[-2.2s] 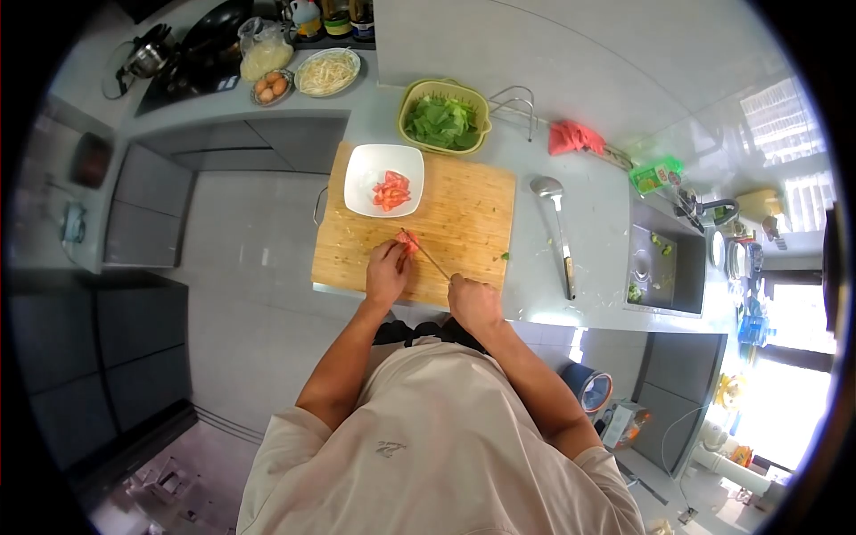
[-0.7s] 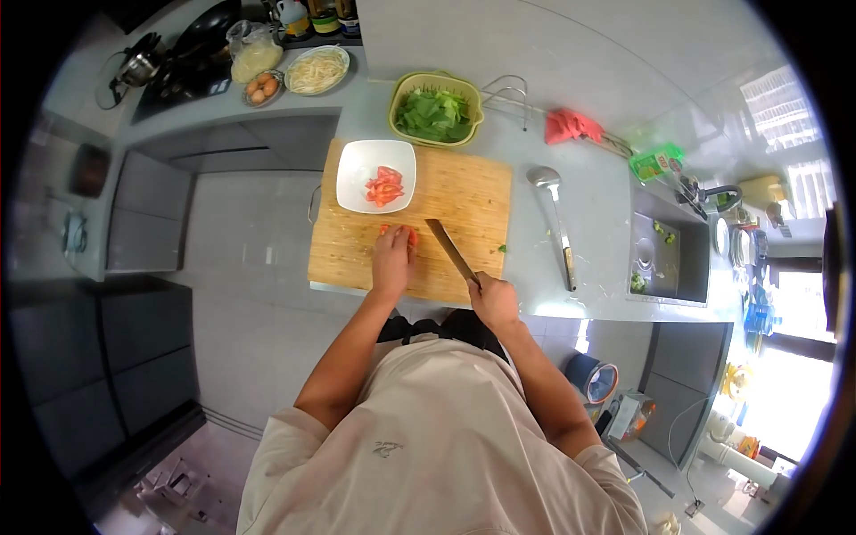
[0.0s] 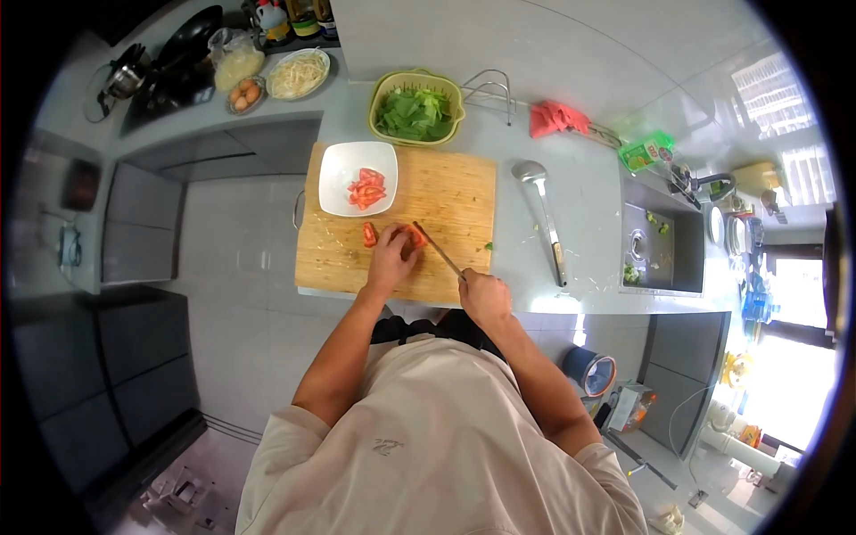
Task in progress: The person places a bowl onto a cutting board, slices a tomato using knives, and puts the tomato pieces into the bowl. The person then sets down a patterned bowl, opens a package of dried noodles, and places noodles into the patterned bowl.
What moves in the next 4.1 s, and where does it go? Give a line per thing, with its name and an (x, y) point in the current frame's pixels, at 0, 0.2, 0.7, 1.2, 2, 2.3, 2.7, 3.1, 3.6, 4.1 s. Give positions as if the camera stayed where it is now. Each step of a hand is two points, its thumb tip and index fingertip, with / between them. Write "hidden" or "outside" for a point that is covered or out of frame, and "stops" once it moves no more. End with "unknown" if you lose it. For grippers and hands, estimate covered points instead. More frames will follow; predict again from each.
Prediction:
cleaver with wooden handle: (440, 250) (436, 253) (428, 252) (448, 261) (426, 249) (427, 255) (442, 269) (453, 265) (411, 231) (420, 237)
tomato slices: (416, 237) (414, 238) (416, 237) (416, 239) (416, 237) (417, 237) (413, 233) (416, 238) (376, 199) (363, 195)
left hand: (416, 249)/(409, 232) (415, 250)/(407, 233) (414, 252)/(410, 235) (412, 255)/(408, 233) (407, 253)/(410, 241) (411, 255)/(409, 240) (412, 254)/(407, 232) (423, 252)/(414, 220) (390, 208)/(375, 184) (366, 233)/(353, 225)
right hand: (461, 280)/(469, 285) (459, 282)/(467, 285) (450, 277)/(452, 275) (466, 291)/(474, 296) (449, 285)/(452, 283) (450, 286)/(451, 281) (465, 300)/(471, 300) (454, 287)/(458, 295) (417, 258)/(423, 267) (424, 266)/(429, 273)

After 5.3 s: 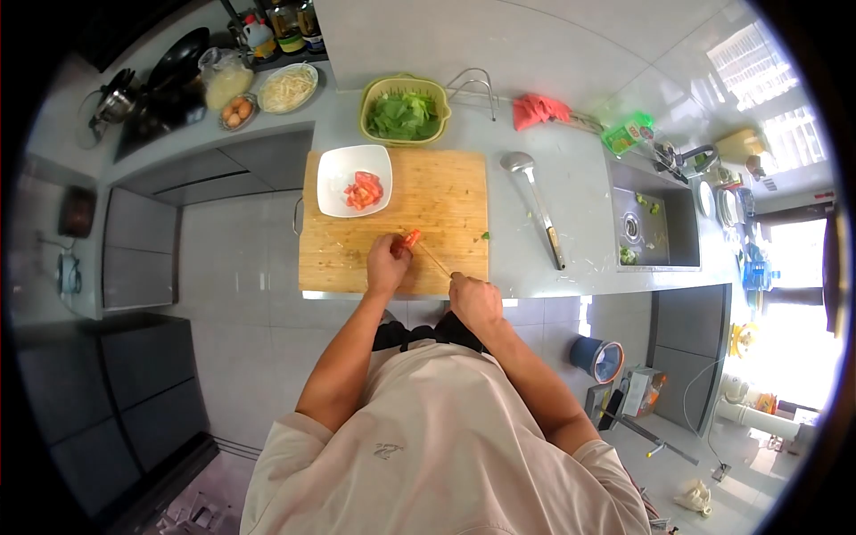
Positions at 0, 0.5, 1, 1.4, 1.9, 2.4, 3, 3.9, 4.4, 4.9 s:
cleaver with wooden handle: (433, 258) (423, 256) (443, 252) (439, 260) (418, 215) (432, 221) stops
white square bowl: (354, 181) (354, 181) (354, 181) (354, 181) (354, 181) (354, 181) (354, 181) (354, 181) (354, 181) (374, 186)
tomato piece with stem end: (404, 243) (398, 251) (386, 246) (375, 242) (375, 242) (386, 242) (553, 238) (625, 231) stops
left hand: (405, 249)/(400, 241) (410, 246)/(403, 243) (401, 249)/(399, 231) (414, 239)/(410, 232) (364, 202)/(359, 189) (390, 247)/(386, 237) (592, 253)/(580, 239) (546, 242)/(536, 232) (338, 233)/(333, 228) (343, 217)/(343, 210)
right hand: (456, 286)/(459, 287) (453, 287)/(454, 284) (456, 279)/(463, 286) (449, 282)/(452, 291) (425, 241)/(429, 249) (446, 264)/(446, 238) (589, 273)/(596, 262) (585, 254)/(583, 241) (432, 233)/(423, 228) (407, 208)/(403, 203)

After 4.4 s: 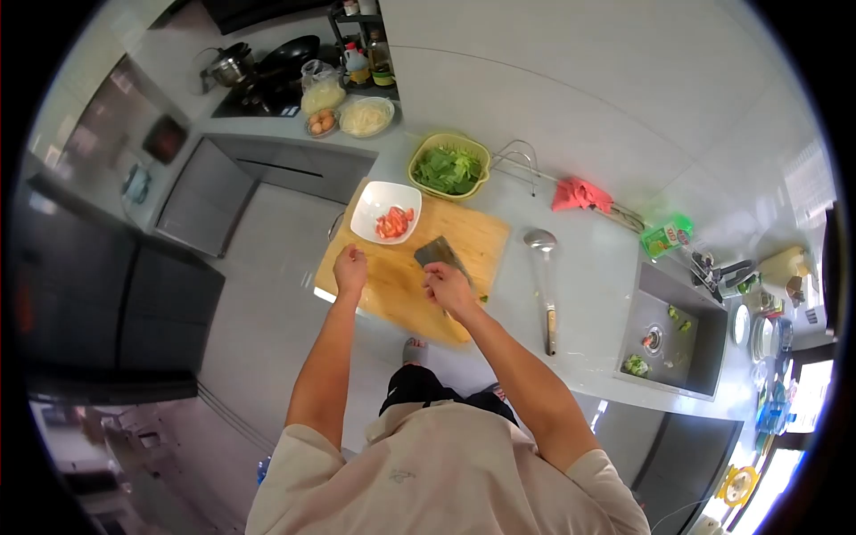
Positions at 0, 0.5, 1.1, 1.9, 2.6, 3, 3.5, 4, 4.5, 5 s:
white square bowl: (385, 213) (398, 222) (647, 369) (739, 421) (749, 407) (753, 394) stops
blue patterned bowl: hidden hidden (771, 334) (771, 334) (771, 334) (771, 334) (771, 334) (782, 342) (762, 355) (699, 371)
left hand: (358, 251)/(356, 246) (365, 238)/(368, 233) (615, 364)/(616, 357) (730, 415)/(729, 414) (743, 409)/(742, 409) (747, 400)/(745, 400) (763, 369)/(762, 363) (772, 359)/(770, 355) (754, 367)/(749, 359) (676, 400)/(668, 393)
right hand: (427, 275)/(424, 270) (418, 249)/(418, 244) (648, 409)/(647, 401) (734, 443)/(733, 439) (749, 423)/(747, 419) (756, 407)/(754, 405) (774, 358)/(770, 359) (778, 360)/(777, 358) (760, 373)/(758, 366) (704, 376)/(700, 367)

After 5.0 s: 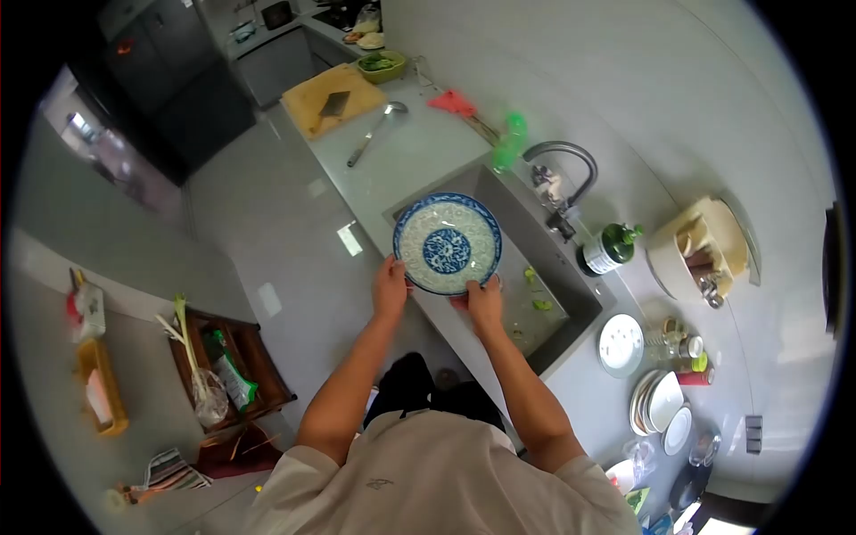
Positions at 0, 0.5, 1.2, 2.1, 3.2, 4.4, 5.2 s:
blue patterned bowl: (447, 243) (375, 179) (354, 155) stops
green and clear package of dried noodles: (234, 379) (234, 379) (234, 379) (234, 379) (245, 372) (254, 281) (276, 57)
left hand: (399, 262)/(400, 255) (343, 195)/(348, 196) (287, 192)/(285, 190) (220, 362)/(222, 366) (249, 378)/(250, 380) (279, 241)/(286, 259) (280, 56)/(287, 59)
right hand: (470, 282)/(474, 272) (392, 209)/(400, 202) (334, 175)/(349, 158) (214, 335)/(209, 336) (236, 349)/(231, 350) (220, 309)/(221, 310) (297, 68)/(298, 57)

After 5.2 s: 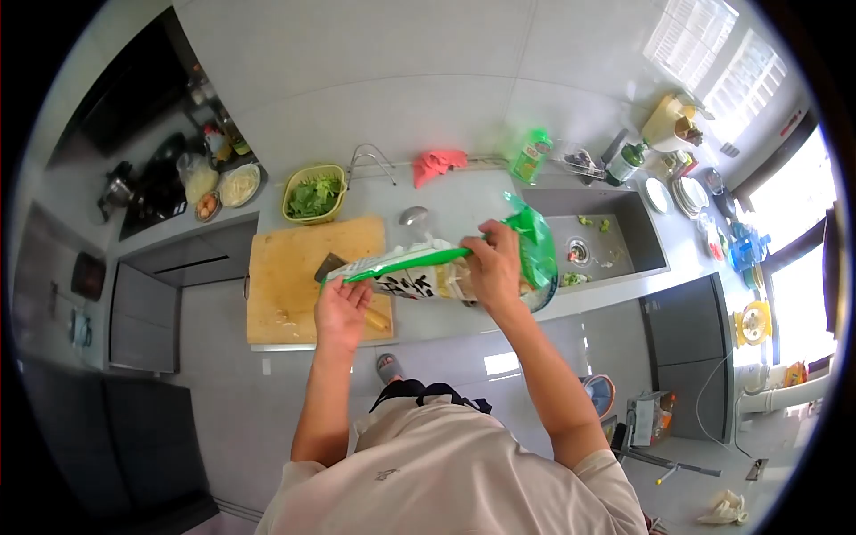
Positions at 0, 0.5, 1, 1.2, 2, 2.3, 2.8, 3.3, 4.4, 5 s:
green and clear package of dried noodles: (435, 272) (386, 231) (407, 229) (414, 220) (413, 225) (413, 229) (410, 228) (404, 227) (407, 231) (411, 224)
left hand: (339, 278)/(350, 273) (390, 234)/(388, 221) (368, 196)/(371, 189) (378, 172)/(384, 164) (372, 215)/(379, 203) (369, 212)/(374, 199) (391, 255)/(395, 248) (379, 254)/(372, 256) (376, 255)/(380, 249) (396, 217)/(400, 213)
right hand: (473, 256)/(465, 244) (428, 244)/(421, 234) (450, 256)/(449, 256) (450, 246)/(450, 247) (429, 266)/(423, 262) (441, 233)/(433, 226) (432, 213)/(426, 198) (423, 233)/(419, 227) (404, 237)/(407, 234) (423, 210)/(422, 211)

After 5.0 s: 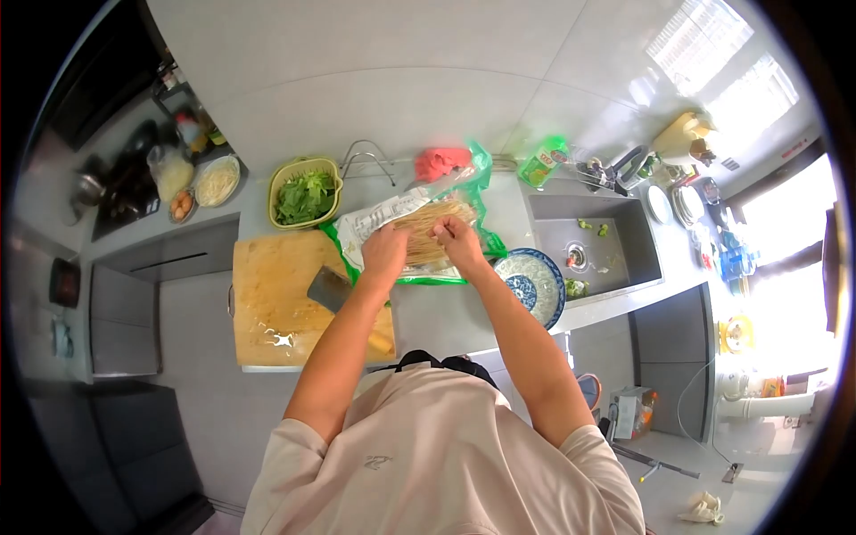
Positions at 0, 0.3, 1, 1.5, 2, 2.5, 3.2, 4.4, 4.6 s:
green and clear package of dried noodles: (415, 235) (414, 231) (409, 235) (424, 232) (433, 235) stops
dried noodle strands: hidden hidden (461, 211) (500, 193) (531, 199) (478, 219) (465, 229) (524, 247) (526, 247)
left hand: (406, 237)/(409, 231) (399, 237)/(405, 233) (462, 246)/(444, 225) (471, 228)/(466, 223) (485, 195)/(483, 194) (454, 206)/(456, 206) (449, 204)/(453, 205) (522, 247)/(524, 255) (522, 248)/(523, 255)
right hand: (436, 228)/(434, 229) (455, 223)/(456, 223) (464, 207)/(464, 201) (511, 181)/(514, 174) (577, 205)/(582, 200) (518, 242)/(519, 224) (484, 233)/(477, 227) (533, 228)/(528, 225) (534, 230)/(529, 224)

